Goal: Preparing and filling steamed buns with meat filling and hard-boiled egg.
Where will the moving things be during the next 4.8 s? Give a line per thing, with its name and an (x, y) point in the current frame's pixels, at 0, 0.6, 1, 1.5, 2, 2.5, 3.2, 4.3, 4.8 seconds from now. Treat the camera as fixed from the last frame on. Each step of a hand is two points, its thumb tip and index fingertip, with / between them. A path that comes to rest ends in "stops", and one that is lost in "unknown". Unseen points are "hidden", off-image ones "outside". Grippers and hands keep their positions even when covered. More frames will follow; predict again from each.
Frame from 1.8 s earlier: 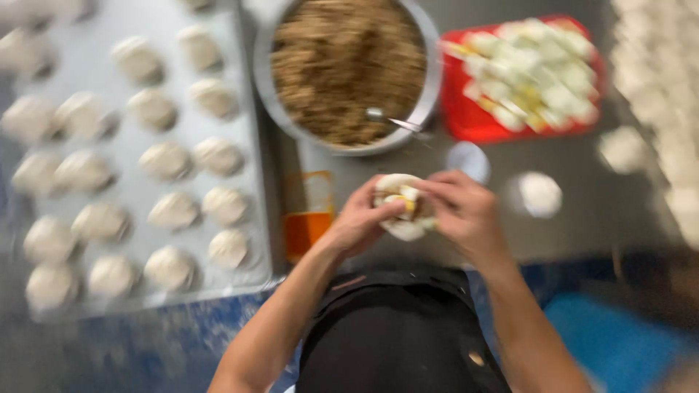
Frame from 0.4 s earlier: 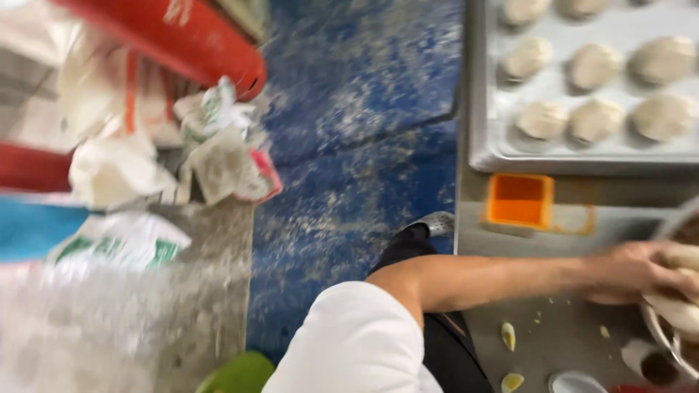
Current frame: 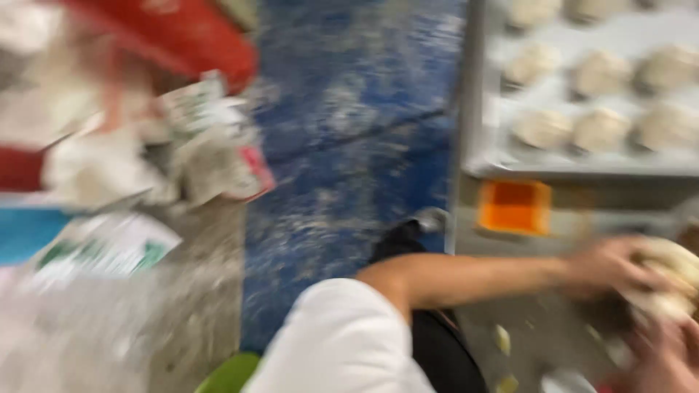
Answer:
white filled bun: (664, 279) (684, 387) outside outside outside outside outside outside outside
left hand: (665, 284)/(672, 273) outside outside outside outside outside outside outside outside
right hand: (677, 328)/(697, 317) outside outside outside outside outside outside outside outside

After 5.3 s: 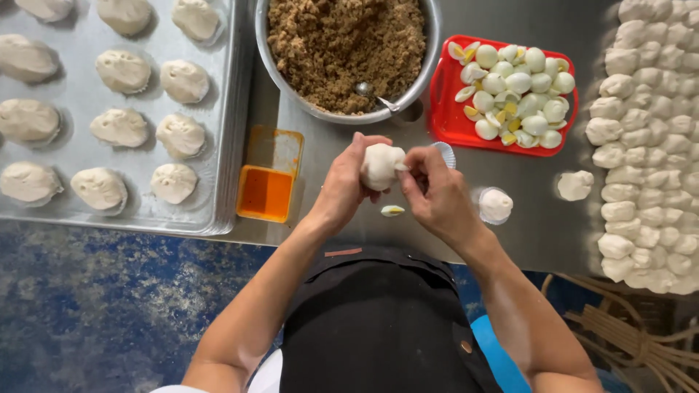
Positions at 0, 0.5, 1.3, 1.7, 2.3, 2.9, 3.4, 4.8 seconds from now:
white filled bun: (382, 166) (382, 165) (451, 191) (417, 178) (543, 230) (401, 107) outside outside
white filled bun: (495, 204) (495, 204) (495, 204) (495, 204) (504, 209) (224, 42) outside hidden
left hand: (354, 135)/(390, 145) (364, 140)/(390, 142) (412, 172)/(403, 166) (406, 157)/(421, 173) (515, 240)/(507, 228) (216, 40)/(235, 52) outside unknown
right hand: (401, 172)/(409, 162) (396, 173)/(402, 162) (455, 197)/(463, 175) (427, 186)/(427, 164) (547, 233)/(563, 222) (399, 104)/(402, 76) outside (571, 185)/(588, 182)

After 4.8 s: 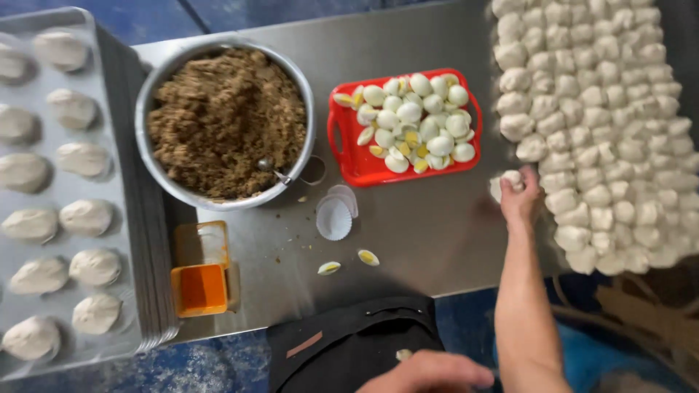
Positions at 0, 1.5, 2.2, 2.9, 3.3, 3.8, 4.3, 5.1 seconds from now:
white bun dough piece: (507, 186) (210, 302) (255, 253) (243, 245) (234, 240) (234, 216) (233, 215) (176, 207)
metal spoon: (274, 171) (274, 171) (274, 171) (264, 172) (281, 117) (288, 164) (268, 174) (287, 177)
right hand: (509, 179)/(527, 170) (260, 271)/(261, 260) (284, 239)/(273, 210) (258, 173)/(273, 173) (283, 131)/(292, 128) (289, 163)/(290, 163) (280, 174)/(274, 173) (289, 162)/(289, 163)

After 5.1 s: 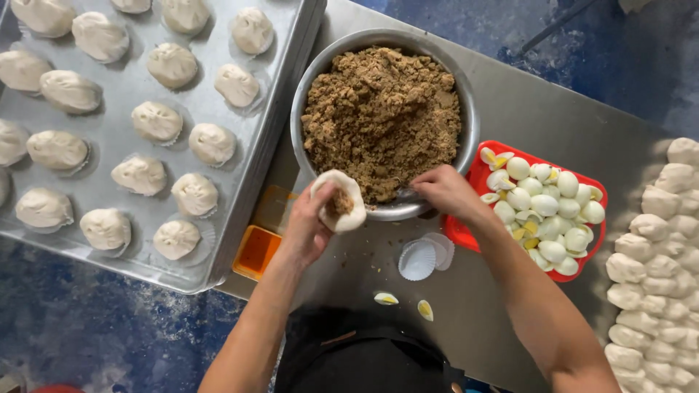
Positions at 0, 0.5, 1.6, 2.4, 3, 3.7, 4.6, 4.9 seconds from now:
white bun dough piece: (339, 201) (381, 180) (378, 198) (383, 193) (378, 190) (381, 192) (375, 265) (400, 285)
metal spoon: (402, 193) (396, 177) (408, 196) (423, 199) (446, 186) (408, 192) (427, 187) (427, 187)
hard-boiled egg wedge: (425, 310) (425, 310) (425, 310) (425, 310) (425, 310) (425, 310) (441, 309) (452, 324)
left hand: (333, 183)/(339, 176) (364, 169)/(381, 163) (369, 183)/(379, 179) (390, 187)/(388, 171) (371, 174)/(379, 167) (383, 182)/(385, 168) (377, 260)/(380, 246) (399, 277)/(404, 267)
right hand: (419, 186)/(413, 184) (418, 213)/(413, 190) (432, 213)/(424, 203) (435, 235)/(434, 215) (459, 222)/(457, 207) (430, 224)/(428, 208) (424, 298)/(433, 284) (431, 305)/(433, 289)

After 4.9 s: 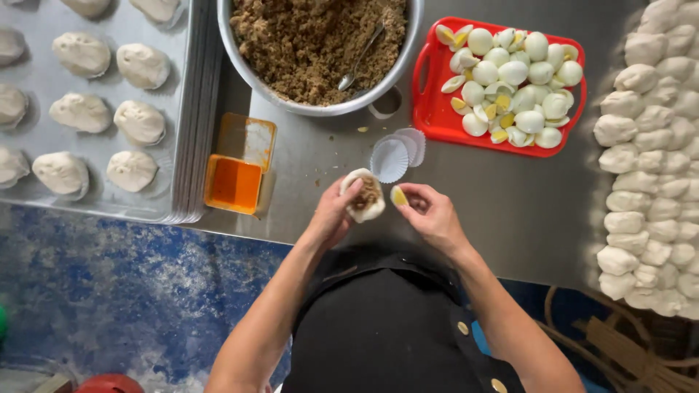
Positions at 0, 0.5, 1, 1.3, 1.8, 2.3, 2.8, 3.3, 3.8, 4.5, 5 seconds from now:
white bun dough piece: (363, 194) (377, 196) (386, 191) (394, 165) (411, 174) (394, 178) (391, 181) (408, 199) (409, 202) (417, 192) (413, 179)
hard-boiled egg wedge: (399, 196) (375, 186) (381, 179) (388, 161) (406, 171) (388, 176) (385, 178) hidden hidden hidden hidden
left hand: (359, 185)/(365, 177) (381, 188)/(388, 172) (385, 185)/(393, 162) (388, 164)/(395, 138) (413, 178)/(414, 148) (393, 183)/(395, 153) (394, 188)/(398, 157) (414, 199)/(419, 173) (413, 203)/(427, 188) (410, 196)/(417, 161) (398, 190)/(403, 156)
right hand: (397, 206)/(398, 192) (395, 209)/(389, 192) (406, 182)/(403, 164) (418, 197)/(425, 179) (439, 183)/(442, 160) (432, 187)/(430, 179) (419, 187)/(427, 179) (428, 202)/(438, 192) (420, 207)/(426, 192) (417, 205)/(430, 187) (410, 199)/(421, 180)

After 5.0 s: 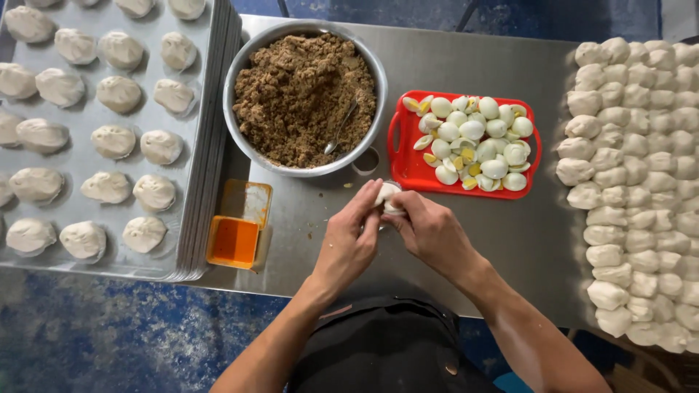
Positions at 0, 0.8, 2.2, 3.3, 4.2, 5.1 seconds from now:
white bun dough piece: (389, 198) (387, 224) (308, 232) (328, 187) (460, 246) (173, 255)
stack of white paper liners: (372, 193) (372, 193) (372, 193) (372, 193) (429, 215) (288, 211)
left hand: (376, 208)/(379, 179) (358, 203)/(397, 190) (342, 178)/(394, 193) (334, 205)/(348, 210) (427, 206)/(400, 181) (124, 287)/(127, 271)
right hand: (388, 216)/(394, 197) (403, 222)/(403, 205) (371, 248)/(364, 203) (370, 215)/(361, 193) (486, 254)/(507, 239) (276, 258)/(280, 254)

